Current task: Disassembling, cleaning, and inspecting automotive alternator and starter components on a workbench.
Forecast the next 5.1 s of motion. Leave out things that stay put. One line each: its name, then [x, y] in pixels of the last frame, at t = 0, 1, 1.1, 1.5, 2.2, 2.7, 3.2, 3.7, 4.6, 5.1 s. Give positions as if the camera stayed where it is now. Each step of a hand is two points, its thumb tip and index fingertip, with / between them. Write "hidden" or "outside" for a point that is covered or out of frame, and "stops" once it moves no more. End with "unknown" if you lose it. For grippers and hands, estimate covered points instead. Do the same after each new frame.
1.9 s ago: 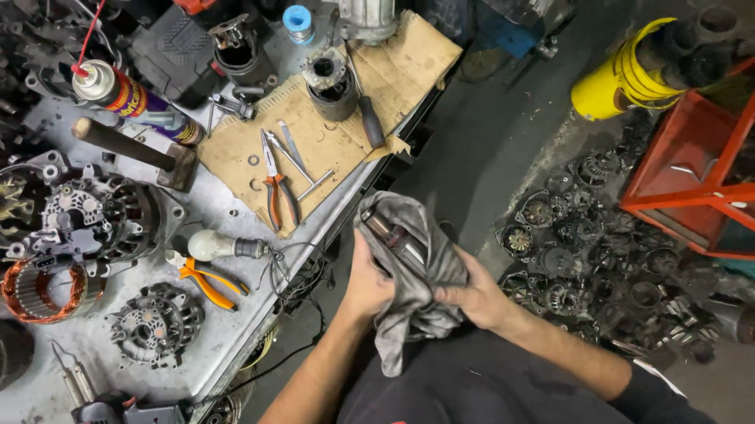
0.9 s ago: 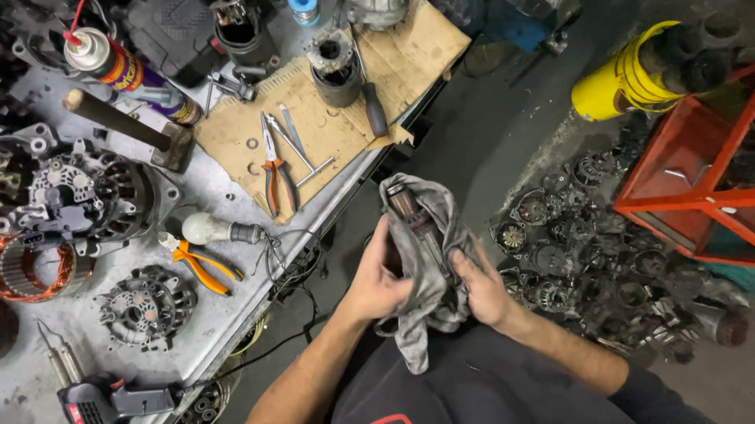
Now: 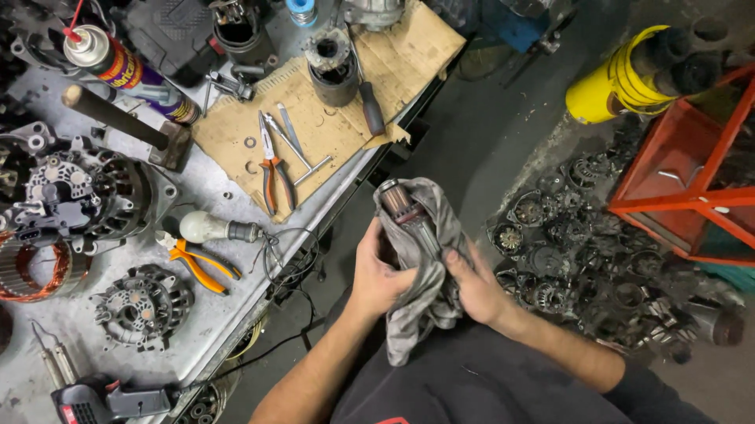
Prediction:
grey cleaning rag: [422, 273] [428, 281] [428, 279] [436, 286] [423, 255] [432, 296] [439, 278] [434, 266] [456, 295] [440, 299]
starter motor armature: [416, 230] [434, 222] [434, 223] [445, 227] hidden hidden hidden hidden [437, 260] [439, 274]
left hand: [443, 266]/[414, 220] [448, 263]/[411, 205] [450, 258]/[412, 206] [428, 235]/[406, 223] [416, 225]/[424, 231] [433, 262]/[444, 248] [435, 242]/[446, 233] [454, 236]/[442, 236] [439, 251]/[440, 237] [422, 279]/[445, 226]
right hand: [432, 246]/[431, 221] [467, 222]/[439, 233] [466, 222]/[439, 234] [468, 224]/[438, 238] [421, 304]/[429, 250] [467, 324]/[463, 313] [438, 296]/[423, 264] [436, 289]/[421, 254] [482, 346]/[469, 313] [470, 346]/[458, 310]

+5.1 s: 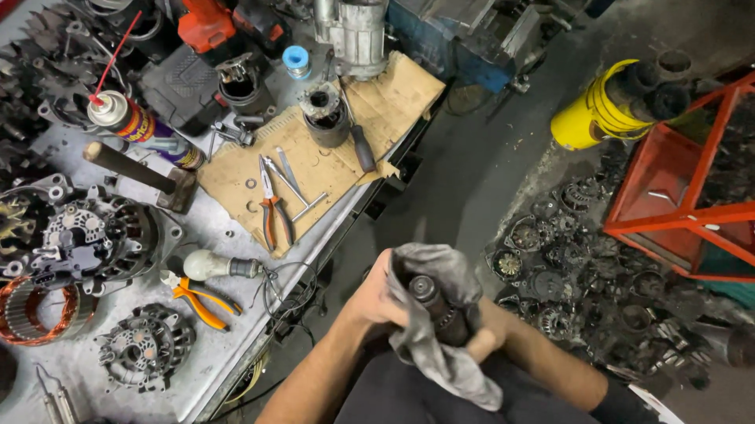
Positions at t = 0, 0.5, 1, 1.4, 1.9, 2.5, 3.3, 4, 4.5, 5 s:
grey cleaning rag: [439, 336] [428, 300] [421, 322] [419, 323] [432, 308] [423, 313] [394, 299] [402, 324] [404, 339] [393, 316]
left hand: [418, 317]/[437, 264] [421, 273]/[428, 252] [413, 320]/[416, 269] [413, 313]/[417, 276] [411, 290]/[417, 273] [425, 289]/[421, 284] [423, 299]/[423, 295] [430, 331]/[430, 316] [431, 351]/[432, 326] [430, 338]/[432, 306]
right hand: [474, 383]/[459, 346] [437, 346]/[417, 294] [443, 356]/[419, 305] [443, 357]/[421, 293] [436, 347]/[432, 301] [423, 359]/[425, 329] [418, 357]/[418, 310] [436, 366]/[433, 290] [433, 367]/[424, 306] [426, 325]/[418, 292]

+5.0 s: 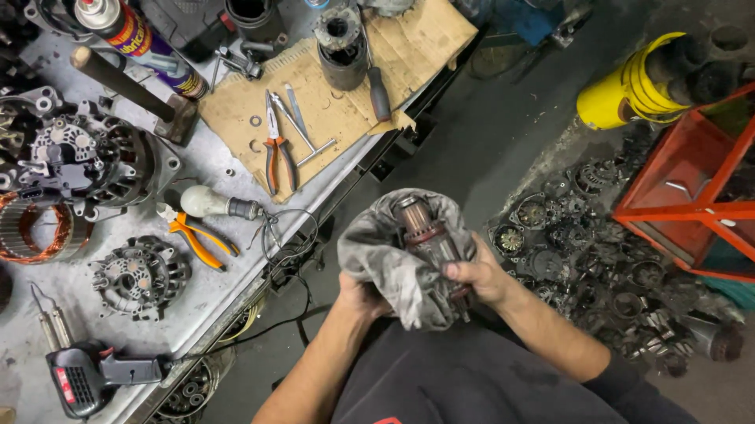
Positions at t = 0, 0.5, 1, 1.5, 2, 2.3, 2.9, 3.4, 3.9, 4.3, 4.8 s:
grey cleaning rag: [392, 259] [427, 285] [428, 305] [431, 310] [421, 301] [424, 304] [456, 240] [459, 265] [421, 255] [429, 257] [416, 271]
starter motor armature: [434, 250] [446, 250] [453, 268] [444, 266] [438, 261] [439, 263] [412, 227] [367, 236] [383, 221] [380, 235] [370, 233]
left hand: [427, 283]/[433, 253] [422, 294]/[433, 255] [423, 233]/[434, 212] [435, 251]/[448, 209] [399, 268]/[400, 210] [406, 255]/[420, 204] [432, 240]/[420, 217] [341, 213]/[378, 206] [364, 210]/[373, 189] [371, 222]/[373, 202] [352, 224]/[363, 202]
right hand: [425, 271]/[420, 239] [446, 261]/[434, 222] [468, 288]/[448, 210] [455, 296]/[433, 242] [444, 282]/[424, 237] [446, 277]/[427, 231] [449, 238]/[449, 254] [478, 282]/[496, 247] [416, 266]/[427, 257] [414, 262]/[425, 265] [413, 262]/[420, 278]

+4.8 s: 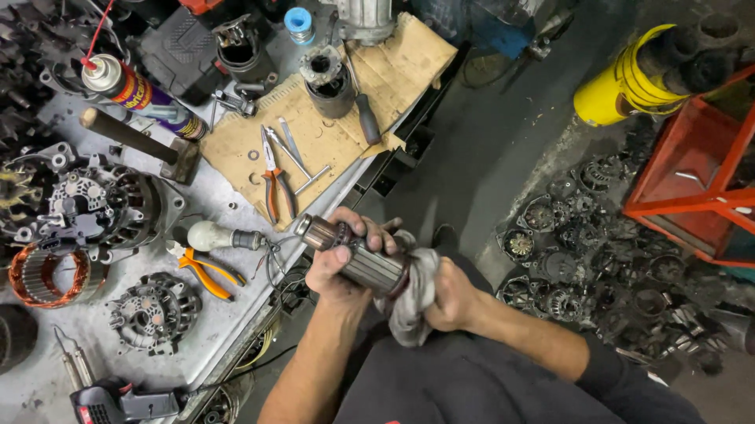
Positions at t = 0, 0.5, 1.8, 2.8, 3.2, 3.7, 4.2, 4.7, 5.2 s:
grey cleaning rag: [413, 294] [418, 279] [414, 247] [444, 231] [448, 232] [453, 247] [461, 246] [377, 205] [275, 130]
starter motor armature: [366, 261] [301, 242] [395, 198] [391, 216] [392, 237] [397, 268] [389, 257] [302, 233] [275, 168]
left hand: [346, 255]/[357, 231] [260, 223]/[276, 208] [334, 179]/[368, 163] [392, 213]/[389, 196] [399, 273]/[389, 188] [392, 298]/[402, 217] [401, 289]/[394, 241] [338, 258]/[318, 235] [295, 169]/[272, 169]
right hand: [409, 287]/[418, 301] [396, 292]/[416, 282] [413, 265]/[413, 252] [435, 266]/[438, 255] [428, 262]/[432, 250] [437, 269]/[441, 256] [449, 232]/[440, 230] [435, 224]/[427, 208] [435, 219]/[425, 213]

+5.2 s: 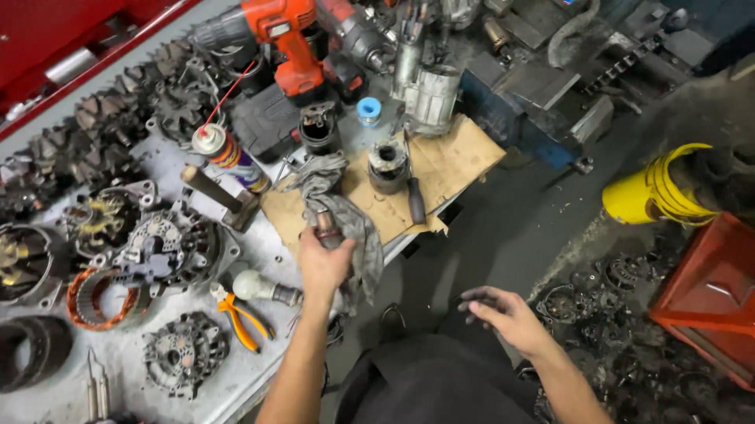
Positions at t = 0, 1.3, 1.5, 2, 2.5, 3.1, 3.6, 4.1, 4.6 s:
starter motor armature: [328, 236] hidden hidden hidden hidden hidden hidden [395, 187] [395, 187]
starter gear housing with solenoid: [427, 92] [436, 83] [435, 84] [468, 91] [559, 62] [571, 60] [493, 137] [451, 218] [472, 190]
bench vise handle: [564, 177] [563, 223] [563, 219] [572, 227] [593, 191] [593, 216] [596, 210] [592, 219] [627, 154]
left hand: [347, 240]/[325, 235] [442, 32]/[414, 40] [441, 42]/[424, 43] [476, 60]/[459, 41] [561, 23]/outside [581, 29]/outside [507, 102]/[490, 65] [457, 188]/[436, 162] [485, 162]/[468, 133]
right hand: [474, 308]/[463, 299] [560, 225]/[549, 225] [564, 222]/[551, 223] [571, 243]/[558, 246] [571, 204]/[551, 214] [584, 271]/[587, 281] [578, 212]/[551, 231] [611, 213]/[581, 225] [644, 182]/[631, 174]

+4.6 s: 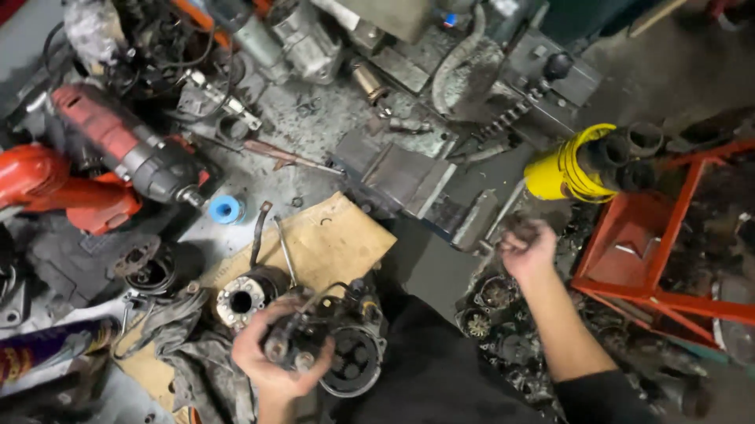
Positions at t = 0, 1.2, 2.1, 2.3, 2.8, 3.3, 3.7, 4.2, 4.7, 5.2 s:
starter gear housing with solenoid: [333, 342] [490, 180] [491, 175] [493, 172] [496, 177] [497, 173] [491, 170] [486, 177] [484, 173] [494, 175]
bench vise handle: [505, 212] [488, 267] [516, 247] [472, 259] [497, 266] [506, 254] [510, 216] [489, 235] [484, 239] [513, 235]
left hand: [326, 342]/[297, 309] [495, 153]/[464, 121] [498, 145]/[476, 124] [501, 144]/[477, 124] [501, 146]/[477, 129] [496, 139]/[476, 126] [493, 141]/[473, 127] [489, 148]/[471, 135] [483, 149]/[464, 134] [501, 147]/[482, 131]
right hand: [528, 228]/[516, 218] [498, 271]/[490, 278] [534, 244]/[526, 247] [478, 276]/[474, 278] [497, 283]/[496, 298] [513, 266]/[513, 277] [534, 234]/[529, 228] [518, 236]/[510, 228] [483, 258]/[496, 243] [537, 254]/[516, 258]

